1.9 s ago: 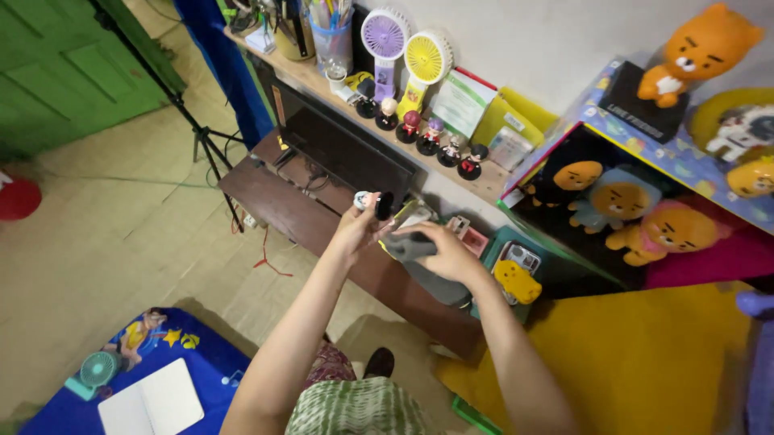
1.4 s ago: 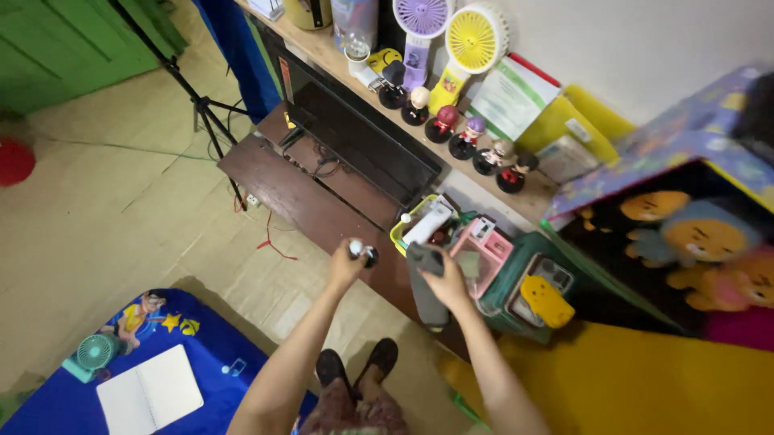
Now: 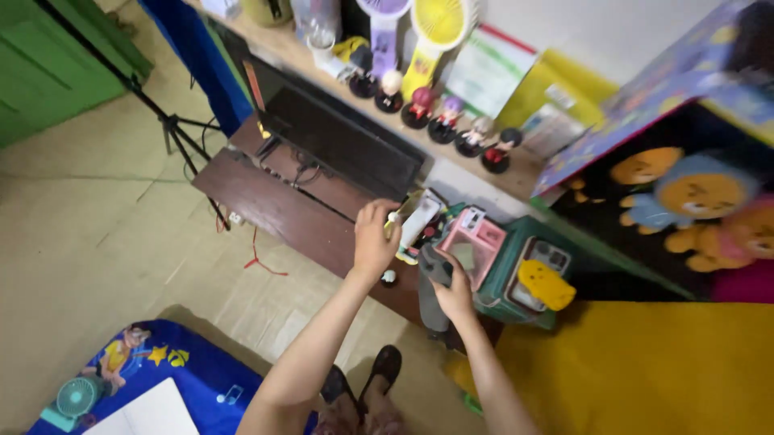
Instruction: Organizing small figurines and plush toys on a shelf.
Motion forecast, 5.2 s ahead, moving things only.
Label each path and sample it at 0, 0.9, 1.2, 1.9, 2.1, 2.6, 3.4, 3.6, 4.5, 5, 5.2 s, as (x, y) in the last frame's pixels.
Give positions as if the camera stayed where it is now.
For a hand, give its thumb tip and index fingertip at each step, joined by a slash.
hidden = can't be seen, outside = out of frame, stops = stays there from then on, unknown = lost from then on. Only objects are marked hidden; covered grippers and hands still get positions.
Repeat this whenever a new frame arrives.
black-haired figurine in red outfit: (501, 149) (534, 142) (532, 172) (402, 215) (403, 221) (397, 218) (411, 218) (414, 224) (419, 205) (422, 188) (431, 185)
grey cleaning cloth: (432, 288) (531, 253) (555, 257) (447, 250) (451, 261) (445, 248) (478, 244) (464, 254) (484, 256) (468, 267) (455, 260)
left hand: (398, 221)/(396, 206) (530, 132)/(528, 118) (529, 170)/(517, 129) (423, 221)/(425, 191) (428, 234)/(423, 207) (414, 228)/(417, 196) (425, 227)/(421, 187) (421, 220)/(420, 186) (417, 183)/(420, 167) (400, 168)/(411, 150) (399, 168)/(425, 153)
right hand: (429, 275)/(437, 248) (532, 239)/(550, 206) (557, 233)/(579, 198) (445, 268)/(440, 212) (436, 227)/(443, 185) (459, 268)/(436, 213) (482, 242)/(464, 182) (466, 250)/(447, 191) (455, 270)/(435, 220) (458, 260)/(457, 222) (455, 213)/(467, 196)

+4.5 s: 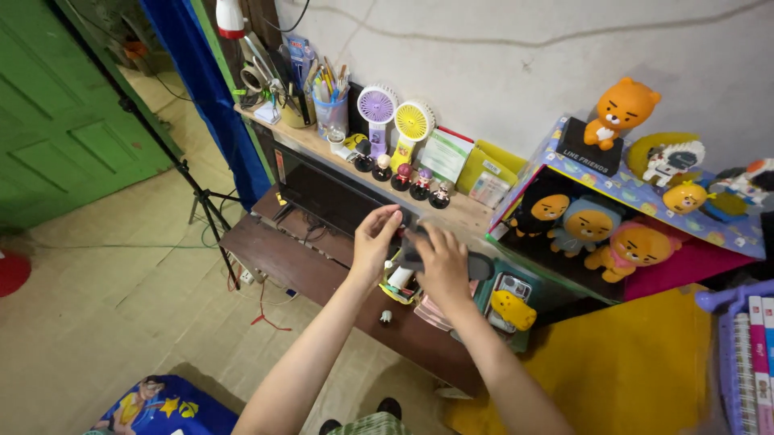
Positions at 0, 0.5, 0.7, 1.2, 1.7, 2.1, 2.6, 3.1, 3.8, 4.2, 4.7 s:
black-haired figurine in red outfit: (399, 232) (400, 221) (405, 219) (413, 234) (402, 222) (402, 211) (409, 214) (403, 224) (401, 229) (391, 237) (371, 286)
grey cleaning cloth: (438, 257) (430, 268) (423, 267) (454, 258) (444, 235) (434, 252) (434, 249) (432, 240) (429, 255) (427, 257) (413, 308)
left hand: (397, 216)/(398, 208) (386, 207)/(393, 198) (385, 208)/(401, 200) (402, 230)/(409, 216) (394, 215)/(403, 217) (388, 203)/(403, 215) (397, 206)/(408, 215) (400, 209)/(402, 211) (398, 211)/(406, 217) (390, 217)/(399, 222) (368, 272)/(363, 272)
right hand: (422, 268)/(407, 236) (424, 264)/(421, 239) (421, 235)/(429, 227) (430, 230)/(433, 222) (430, 250)/(411, 213) (417, 259)/(410, 223) (420, 257)/(409, 228) (423, 252)/(416, 220) (419, 265)/(406, 234) (421, 265)/(409, 231) (406, 294)/(396, 267)

